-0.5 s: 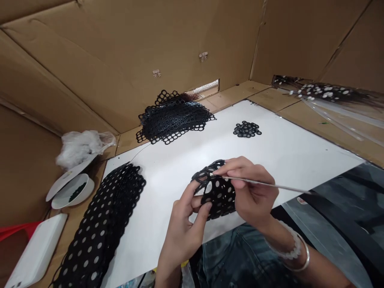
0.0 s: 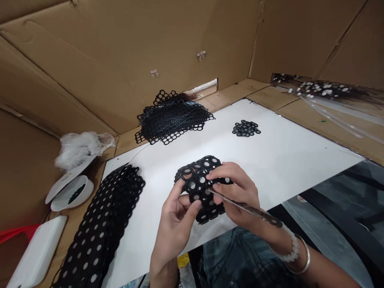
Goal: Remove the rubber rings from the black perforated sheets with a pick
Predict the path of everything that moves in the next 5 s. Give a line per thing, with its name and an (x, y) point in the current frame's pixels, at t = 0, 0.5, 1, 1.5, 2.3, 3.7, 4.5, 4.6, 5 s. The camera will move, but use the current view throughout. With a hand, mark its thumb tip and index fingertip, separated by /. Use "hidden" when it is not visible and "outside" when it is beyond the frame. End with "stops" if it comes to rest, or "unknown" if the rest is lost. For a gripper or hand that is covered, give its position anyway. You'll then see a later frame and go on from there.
black perforated rubber sheet: (201, 186) (202, 184) (195, 182) (196, 184) (205, 202) (188, 183) (198, 192) (197, 191) (193, 184)
flat metal pick: (247, 208) (241, 186) (232, 205) (218, 218) (246, 205) (216, 213) (237, 185) (235, 188) (223, 204)
left hand: (199, 196)/(190, 173) (202, 195)/(198, 175) (201, 197)/(199, 177) (213, 206)/(211, 184) (201, 202)/(203, 189) (203, 198)/(192, 168) (200, 196)/(184, 166) stops
right hand: (214, 186)/(215, 199) (218, 174)/(215, 185) (208, 195)/(205, 205) (206, 192)/(206, 206) (217, 195)/(213, 202) (198, 192)/(199, 204) (214, 185)/(210, 192) (212, 187)/(209, 195) (204, 189)/(205, 199)

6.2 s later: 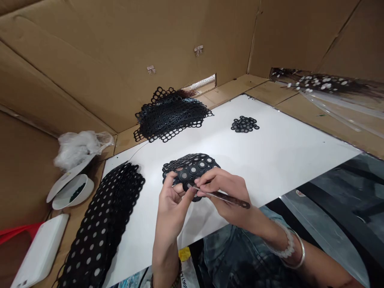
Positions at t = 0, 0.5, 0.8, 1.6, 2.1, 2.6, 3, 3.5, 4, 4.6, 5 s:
black perforated rubber sheet: (192, 170) (188, 170) (191, 182) (192, 168) (199, 183) (188, 176) (191, 174) (193, 179) (190, 189) (190, 183) (192, 177)
flat metal pick: (222, 196) (213, 197) (236, 188) (226, 208) (244, 171) (230, 205) (232, 218) (237, 198) (250, 220) (246, 214) (229, 226)
left hand: (199, 184)/(187, 175) (202, 190)/(195, 171) (205, 191)/(196, 171) (200, 191)/(192, 171) (201, 189)/(191, 167) (196, 188)/(171, 160) (201, 194)/(179, 162) (208, 194)/(186, 162) (202, 205)/(184, 168) (195, 200)/(182, 169) (196, 195)/(181, 167)
right hand: (202, 190)/(204, 198) (203, 182)/(202, 196) (214, 180)/(210, 187) (210, 186)/(208, 200) (218, 170)/(215, 176) (209, 191)/(207, 202) (208, 194)/(208, 205) (218, 184)/(212, 195) (221, 194)/(212, 206) (213, 199)/(213, 214) (205, 204)/(206, 216)

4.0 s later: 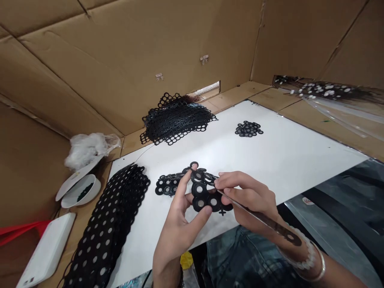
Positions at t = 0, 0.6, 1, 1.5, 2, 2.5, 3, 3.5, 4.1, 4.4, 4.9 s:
black perforated rubber sheet: (198, 188) (198, 182) (199, 177) (193, 171) (198, 179) (196, 168) (196, 168) (194, 167) (199, 174) (189, 182) (203, 181)
flat metal pick: (258, 216) (254, 211) (237, 225) (219, 200) (255, 183) (240, 209) (242, 209) (228, 197) (262, 180) (245, 200) (249, 198)
left hand: (209, 204)/(192, 169) (203, 199)/(189, 170) (203, 195)/(188, 168) (204, 191)/(194, 167) (209, 189)/(192, 166) (202, 183)/(176, 167) (203, 184)/(176, 168) (206, 185)/(182, 173) (201, 182)/(185, 175) (200, 183)/(197, 180) (220, 207)/(208, 178)
right hand: (229, 193)/(221, 202) (221, 197)/(221, 211) (213, 203)/(213, 215) (207, 188)/(209, 200) (225, 177)/(226, 185) (218, 190)/(216, 195) (219, 190)/(217, 194) (213, 181)/(210, 188) (233, 178)/(228, 178) (220, 196)/(210, 195) (222, 197)/(223, 206)

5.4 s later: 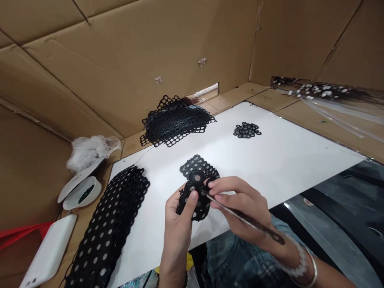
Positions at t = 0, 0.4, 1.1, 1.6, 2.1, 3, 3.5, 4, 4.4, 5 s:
black perforated rubber sheet: (197, 188) (198, 186) (200, 179) (210, 185) (204, 177) (206, 179) (207, 176) (212, 188) (205, 181) (207, 183)
flat metal pick: (246, 218) (235, 216) (232, 208) (271, 174) (276, 171) (229, 207) (225, 211) (250, 180) (237, 198) (234, 202)
left hand: (195, 190)/(197, 185) (200, 191)/(198, 175) (212, 193)/(208, 167) (212, 195)/(208, 170) (200, 185)/(202, 188) (196, 189)/(192, 167) (208, 195)/(204, 168) (207, 192)/(197, 166) (202, 189)/(200, 173) (208, 192)/(201, 168)
right hand: (217, 200)/(215, 206) (215, 195)/(211, 202) (218, 182)/(215, 191) (235, 168)/(239, 176) (247, 163)/(250, 173) (209, 194)/(209, 205) (210, 189)/(209, 204) (224, 178)/(225, 182) (214, 189)/(216, 195) (217, 183)/(217, 196)

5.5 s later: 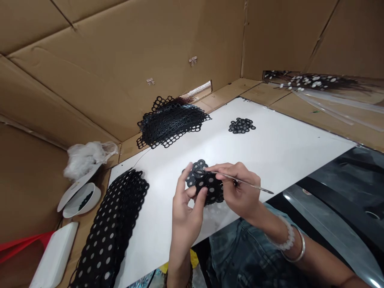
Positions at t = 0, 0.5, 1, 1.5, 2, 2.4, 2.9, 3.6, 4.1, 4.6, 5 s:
black perforated rubber sheet: (206, 183) (200, 177) (200, 175) (199, 174) (203, 174) (211, 180) (200, 176) (206, 183) (205, 175) (201, 174) (204, 184)
flat metal pick: (240, 181) (237, 199) (228, 198) (231, 198) (229, 188) (257, 166) (223, 203) (238, 185) (235, 199) (228, 203) (232, 186)
left hand: (205, 187)/(190, 164) (202, 183)/(202, 174) (199, 185)/(198, 169) (199, 185)/(197, 170) (205, 186)/(202, 172) (209, 189)/(208, 178) (204, 186)/(201, 171) (207, 188)/(208, 176) (202, 185)/(194, 167) (207, 186)/(198, 168) (210, 189)/(204, 175)
right hand: (221, 175)/(216, 181) (214, 190)/(212, 195) (210, 191)/(209, 199) (213, 186)/(211, 195) (212, 180)/(211, 187) (230, 165)/(233, 172) (206, 187)/(208, 200) (221, 176)/(219, 183) (212, 191)/(211, 195) (209, 188)/(210, 200) (216, 181)/(214, 187)

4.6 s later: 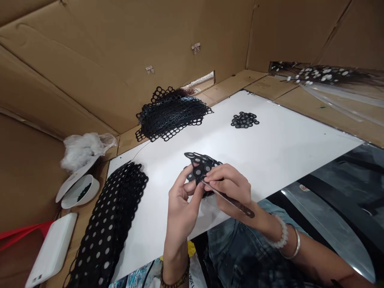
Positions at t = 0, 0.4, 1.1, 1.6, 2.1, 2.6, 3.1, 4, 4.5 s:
black perforated rubber sheet: (202, 169) (205, 180) (203, 179) (204, 180) (196, 180) (197, 183) (201, 184) (202, 178) (211, 181)
flat metal pick: (229, 199) (235, 182) (241, 187) (230, 176) (235, 190) (222, 202) (241, 193) (230, 212) (254, 174)
left hand: (207, 181)/(199, 163) (210, 184)/(205, 170) (203, 186)/(187, 159) (205, 183)/(187, 158) (205, 184)/(179, 155) (204, 188)/(184, 158) (206, 188)/(183, 158) (207, 194)/(189, 159) (206, 182)/(199, 166)
right hand: (210, 183)/(210, 196) (218, 176)/(215, 183) (218, 183)/(220, 188) (216, 171)/(213, 179) (214, 185)/(216, 194) (208, 184)/(210, 197) (217, 182)/(213, 190) (212, 187)/(209, 201) (228, 170)/(228, 176)

